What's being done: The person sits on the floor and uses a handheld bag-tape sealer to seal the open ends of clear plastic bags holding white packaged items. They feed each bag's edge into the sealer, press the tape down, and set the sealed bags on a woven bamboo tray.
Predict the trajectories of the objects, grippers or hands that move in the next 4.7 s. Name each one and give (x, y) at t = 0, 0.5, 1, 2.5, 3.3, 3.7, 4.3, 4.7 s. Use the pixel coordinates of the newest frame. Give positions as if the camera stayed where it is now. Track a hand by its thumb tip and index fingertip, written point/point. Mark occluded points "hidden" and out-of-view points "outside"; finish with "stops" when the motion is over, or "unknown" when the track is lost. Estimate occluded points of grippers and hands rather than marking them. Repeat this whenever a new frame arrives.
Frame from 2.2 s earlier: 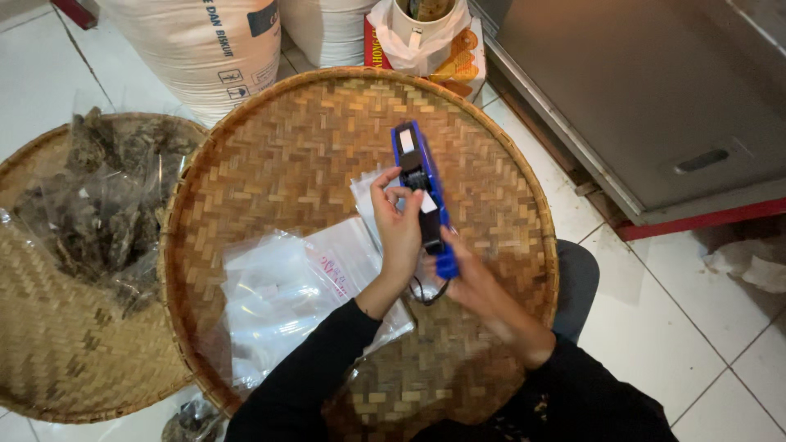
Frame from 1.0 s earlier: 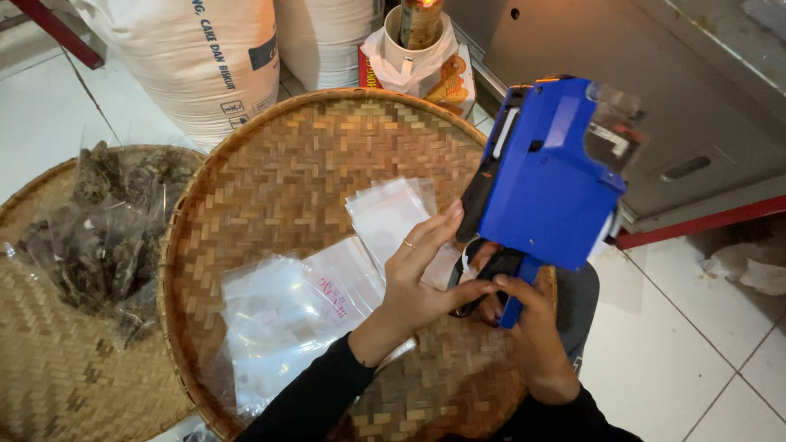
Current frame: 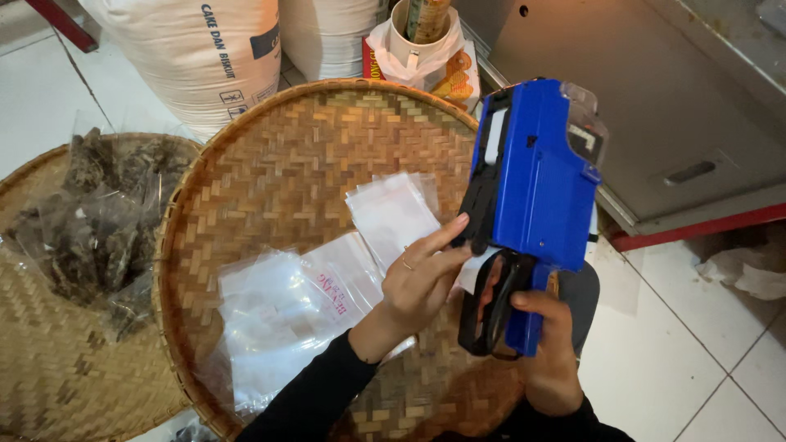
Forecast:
blue label gun: (531, 196) (521, 192) (532, 215) (552, 211) (538, 223) (514, 228) (511, 230) (487, 220)
left hand: (465, 253)/(464, 245) (439, 240)/(443, 216) (281, 281)/(237, 223) (13, 363)/outside (34, 362)/outside (26, 362)/outside (0, 376)/outside (109, 339)/outside
right hand: (521, 293)/(495, 275) (527, 292)/(498, 274) (455, 288)/(458, 280) (476, 266)/(477, 252) (463, 271)/(462, 260) (452, 284)/(447, 276) (443, 281)/(444, 268) (457, 300)/(443, 290)

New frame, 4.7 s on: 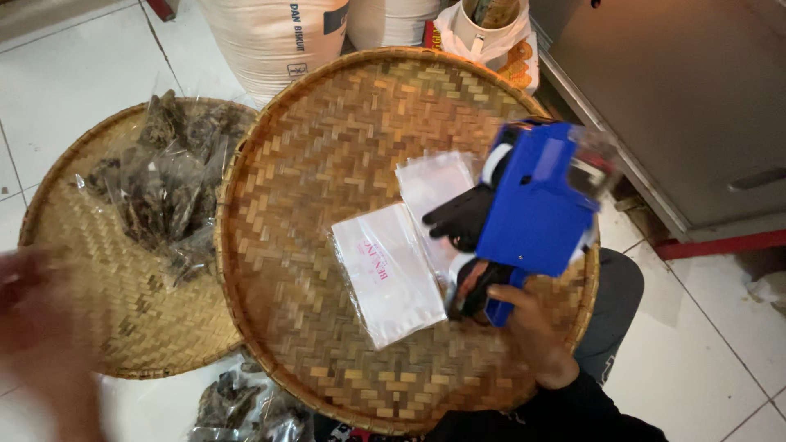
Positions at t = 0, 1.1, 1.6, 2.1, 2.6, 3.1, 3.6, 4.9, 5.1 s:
blue label gun: (531, 211) (472, 246) (475, 248) (481, 249) (493, 248) (496, 247) (497, 239) (498, 246) (499, 245)
left hand: (177, 277)/(52, 235) (448, 154)/(468, 172) (452, 144)/(473, 164) (460, 145)/(481, 167) (500, 209)/(500, 183) (501, 240)/(513, 213) (502, 228)/(504, 204) (510, 232)/(515, 201) (512, 236)/(520, 201)
right hand: (492, 287)/(478, 276) (509, 280)/(511, 277) (501, 307)/(473, 287) (499, 248)/(491, 239) (502, 240)/(500, 234) (515, 226)/(519, 218) (509, 224)/(517, 209) (516, 260)/(519, 250) (515, 262)/(519, 254)

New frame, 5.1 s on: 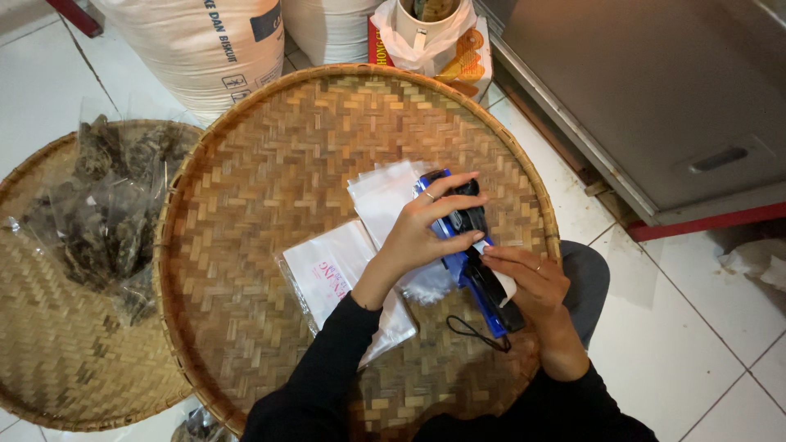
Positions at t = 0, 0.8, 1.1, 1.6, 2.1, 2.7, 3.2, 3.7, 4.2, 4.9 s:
blue label gun: (465, 249) (464, 249) (464, 248) (467, 249) (469, 250) (470, 249) (471, 248) (472, 247) (474, 250) (417, 268)
left hand: (478, 239)/(482, 202) (477, 238)/(456, 171) (479, 234)/(457, 170) (481, 233)/(457, 174) (484, 234)/(460, 174) (482, 219)/(469, 176) (489, 239)/(471, 182) (487, 254)/(482, 201) (475, 275)/(483, 240) (461, 287)/(460, 263)
right hand: (484, 264)/(487, 256) (481, 267)/(482, 257) (482, 266)/(482, 254) (479, 264)/(480, 254) (485, 257)/(487, 247) (505, 220)/(494, 212) (499, 207)/(495, 195) (498, 225)/(499, 215) (501, 264)/(499, 257) (473, 313)/(476, 271)

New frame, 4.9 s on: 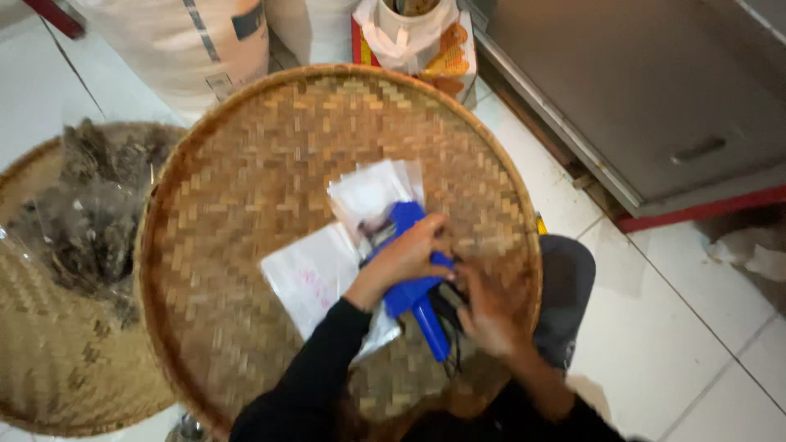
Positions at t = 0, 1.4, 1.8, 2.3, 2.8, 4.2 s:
blue label gun: (408, 264) (424, 199) (436, 183) (530, 253) (565, 264) (467, 143)
stack of small clear plastic bags: (378, 211) (378, 211) (378, 211) (378, 211) (395, 212) (417, 243)
left hand: (453, 282)/(451, 258) (459, 228)/(385, 184) (433, 222)/(408, 180) (479, 304)/(485, 213) (340, 178)/(324, 175) (364, 181)/(353, 178)
right hand: (465, 308)/(467, 265) (476, 265)/(476, 254) (475, 277)/(516, 248) (476, 281)/(481, 229) (519, 255)/(526, 223) (487, 186)/(487, 143)

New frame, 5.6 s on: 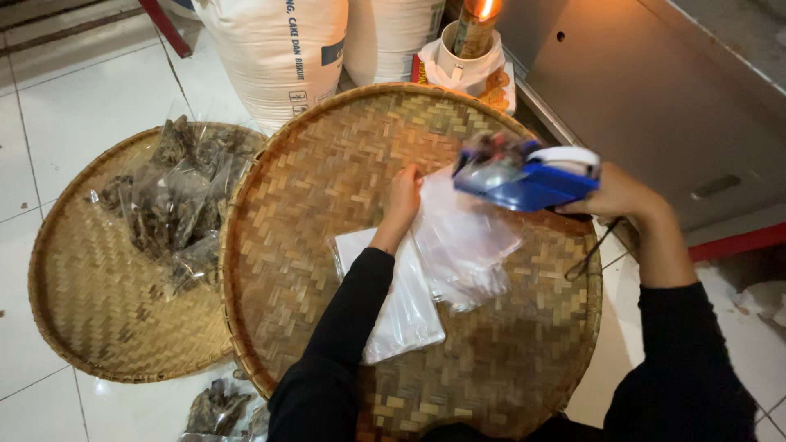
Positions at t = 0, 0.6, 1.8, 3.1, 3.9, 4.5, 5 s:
blue label gun: (526, 178) (531, 202) (542, 199) (521, 192) (573, 234) (573, 221) (563, 214)
small clear plastic bag: (461, 225) (459, 225) (323, 198) stops
small clear plastic bag: hidden hidden (475, 226) (318, 188) (335, 192) stops
small clear plastic bag: hidden hidden hidden (464, 233) (469, 233) (474, 233) (332, 188)
left hand: (420, 179)/(418, 176) (432, 198)/(426, 191) (455, 209)/(422, 179) (356, 159)/(340, 146) (445, 192)/(436, 193) (452, 186)/(454, 183) (324, 145)/(295, 126)
right hand: (561, 214)/(548, 170) (592, 212)/(600, 209) (616, 213)/(620, 204) (568, 207)/(588, 193) (640, 260)/(651, 253) (629, 249)/(633, 240) (605, 250)/(619, 230)

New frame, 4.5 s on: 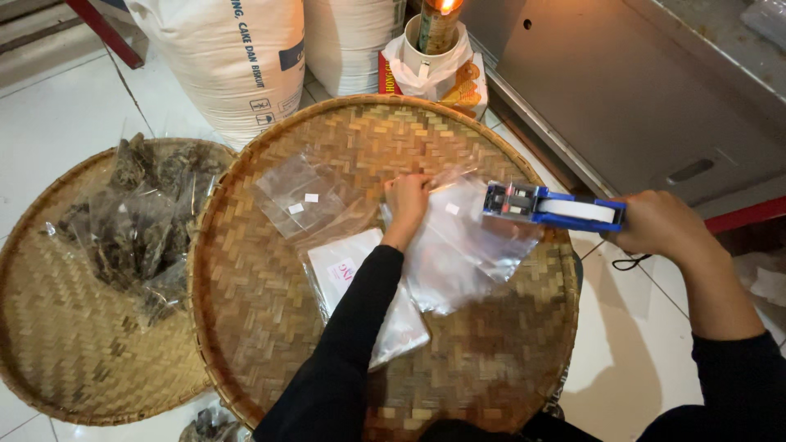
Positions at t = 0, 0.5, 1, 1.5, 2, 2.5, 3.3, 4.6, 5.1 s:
blue label gun: (553, 209) (543, 202) (537, 247) (563, 225) (535, 204) (508, 209) (523, 202) (525, 195) (539, 221)
small clear plastic bag: (457, 227) (308, 196) (317, 196) (317, 196) hidden hidden hidden hidden hidden
small clear plastic bag: hidden (454, 234) (452, 235) (452, 226) (320, 195) (313, 201) hidden hidden hidden
small clear plastic bag: hidden hidden hidden hidden (444, 234) (451, 232) (311, 194) (296, 198) hidden
small clear plastic bag: hidden hidden hidden hidden hidden hidden (444, 236) (308, 203) (313, 206)
left hand: (431, 182)/(433, 178) (294, 153)/(261, 135) (451, 216)/(437, 202) (418, 185)/(420, 175) (283, 158)/(244, 131) (433, 202)/(404, 179) (347, 163)/(319, 139) (361, 169)/(354, 158) (435, 201)/(425, 191)
right hand: (610, 234)/(612, 224) (586, 236)/(598, 214) (592, 282)/(600, 273) (599, 266)/(613, 247) (581, 220)/(601, 203) (561, 215)/(576, 211) (570, 225)/(586, 209) (573, 223)/(586, 205) (608, 233)/(618, 231)

